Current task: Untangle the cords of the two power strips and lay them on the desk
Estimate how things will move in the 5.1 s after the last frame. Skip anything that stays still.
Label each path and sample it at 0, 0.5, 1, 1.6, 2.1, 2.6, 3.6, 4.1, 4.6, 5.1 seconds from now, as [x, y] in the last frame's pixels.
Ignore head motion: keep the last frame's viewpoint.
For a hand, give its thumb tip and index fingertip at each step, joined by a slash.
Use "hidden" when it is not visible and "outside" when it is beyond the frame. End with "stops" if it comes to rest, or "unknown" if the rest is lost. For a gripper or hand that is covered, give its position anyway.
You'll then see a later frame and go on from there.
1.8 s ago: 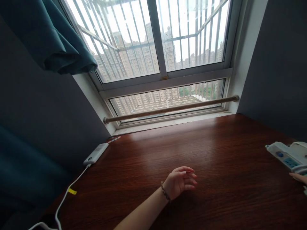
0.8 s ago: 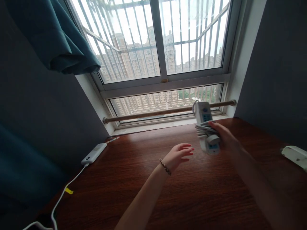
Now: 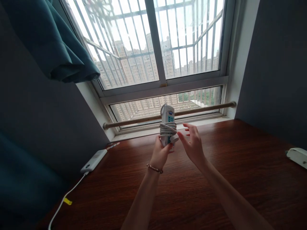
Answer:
white power strip with blue sockets: [167, 127] [164, 125] [163, 131] [172, 150] [169, 136] [162, 133] [178, 133] [180, 132] [175, 136] [174, 136]
left hand: [175, 141]/[167, 136] [170, 140]/[161, 131] [163, 138]/[165, 136] [158, 150]/[169, 146] [161, 140]/[166, 137] [159, 137]/[160, 134] [179, 146]/[170, 131] [182, 146]/[177, 138] [165, 135]/[184, 145] [164, 136]/[178, 143]
right hand: [178, 133]/[181, 126] [170, 142]/[173, 137] [173, 142]/[176, 137] [206, 119]/[202, 119] [215, 120]/[212, 117] [217, 126]/[217, 126] [179, 137]/[182, 126] [182, 134]/[185, 127] [177, 140]/[180, 131] [175, 142]/[179, 132]

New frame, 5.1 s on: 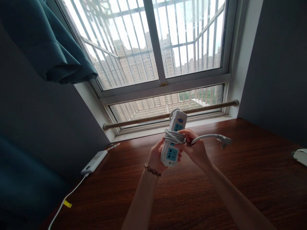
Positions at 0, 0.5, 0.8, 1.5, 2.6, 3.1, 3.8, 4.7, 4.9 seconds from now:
white power strip with blue sockets: [174, 138] [178, 142] [178, 144] [164, 138] [165, 139] [163, 139] [161, 141] [167, 145] [163, 144]
left hand: [164, 138]/[179, 146] [169, 139]/[184, 150] [173, 143]/[187, 151] [158, 128]/[173, 138] [158, 129]/[173, 135] [158, 129]/[171, 134] [155, 129]/[168, 132] [159, 130]/[173, 132] [157, 129]/[172, 132]
right hand: [176, 145]/[179, 134] [180, 140]/[184, 131] [182, 139]/[185, 130] [168, 133]/[171, 123] [169, 132]/[171, 122] [168, 133]/[170, 123] [167, 134]/[169, 124] [174, 132]/[173, 122] [172, 134]/[172, 124]

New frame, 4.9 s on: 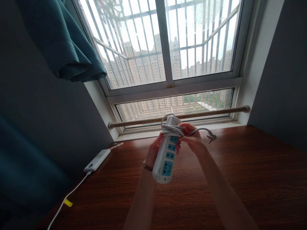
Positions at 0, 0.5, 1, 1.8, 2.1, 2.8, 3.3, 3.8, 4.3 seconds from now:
white power strip with blue sockets: [168, 149] [169, 150] [170, 151] [173, 157] [173, 154] [173, 160] [169, 163] [172, 167] [169, 168]
left hand: [163, 132]/[179, 137] [163, 130]/[180, 137] [163, 134]/[178, 137] [166, 132]/[184, 139] [166, 134]/[183, 137] [164, 134]/[182, 139] [165, 133]/[183, 141] [166, 134]/[185, 141] [166, 133]/[184, 138]
right hand: [179, 140]/[179, 128] [178, 137]/[182, 119] [177, 142]/[178, 118] [179, 136]/[180, 123] [180, 141]/[178, 122] [177, 138]/[177, 127] [179, 141]/[180, 128] stops

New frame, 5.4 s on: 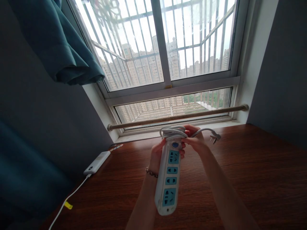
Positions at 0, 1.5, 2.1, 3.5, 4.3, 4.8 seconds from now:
white power strip with blue sockets: [170, 172] [168, 168] [169, 184] [169, 175] [177, 174] [172, 176]
left hand: [166, 137]/[183, 139] [170, 149]/[164, 131] [148, 131]/[149, 144] [159, 136]/[156, 143] [181, 149]/[173, 150] [168, 150]/[161, 149]
right hand: [180, 140]/[179, 131] [168, 142]/[170, 133] [197, 123]/[193, 125] [168, 143]/[175, 143] [176, 133]/[185, 120] [174, 150]/[170, 124]

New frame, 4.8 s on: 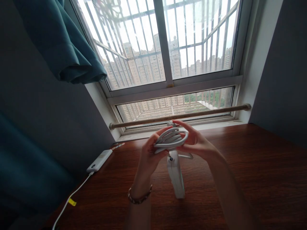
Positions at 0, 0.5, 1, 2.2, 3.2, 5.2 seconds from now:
white power strip with blue sockets: [176, 173] [168, 192] [171, 185] [170, 167] [179, 142] [151, 152]
left hand: [172, 148]/[165, 147] [153, 142]/[159, 141] [158, 140]/[163, 140] [155, 130]/[161, 134] [187, 142]/[171, 133] [156, 157]/[159, 146]
right hand: [178, 148]/[173, 122] [183, 129]/[176, 130] [215, 115]/[211, 115] [171, 136]/[174, 124] [186, 124]/[191, 124] [206, 138]/[214, 139]

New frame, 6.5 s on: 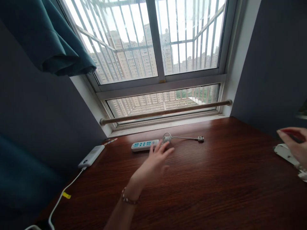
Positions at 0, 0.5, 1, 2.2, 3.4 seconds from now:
off-white power strip with cream cord: [296, 162] [272, 143] [258, 131] [167, 140] [150, 124]

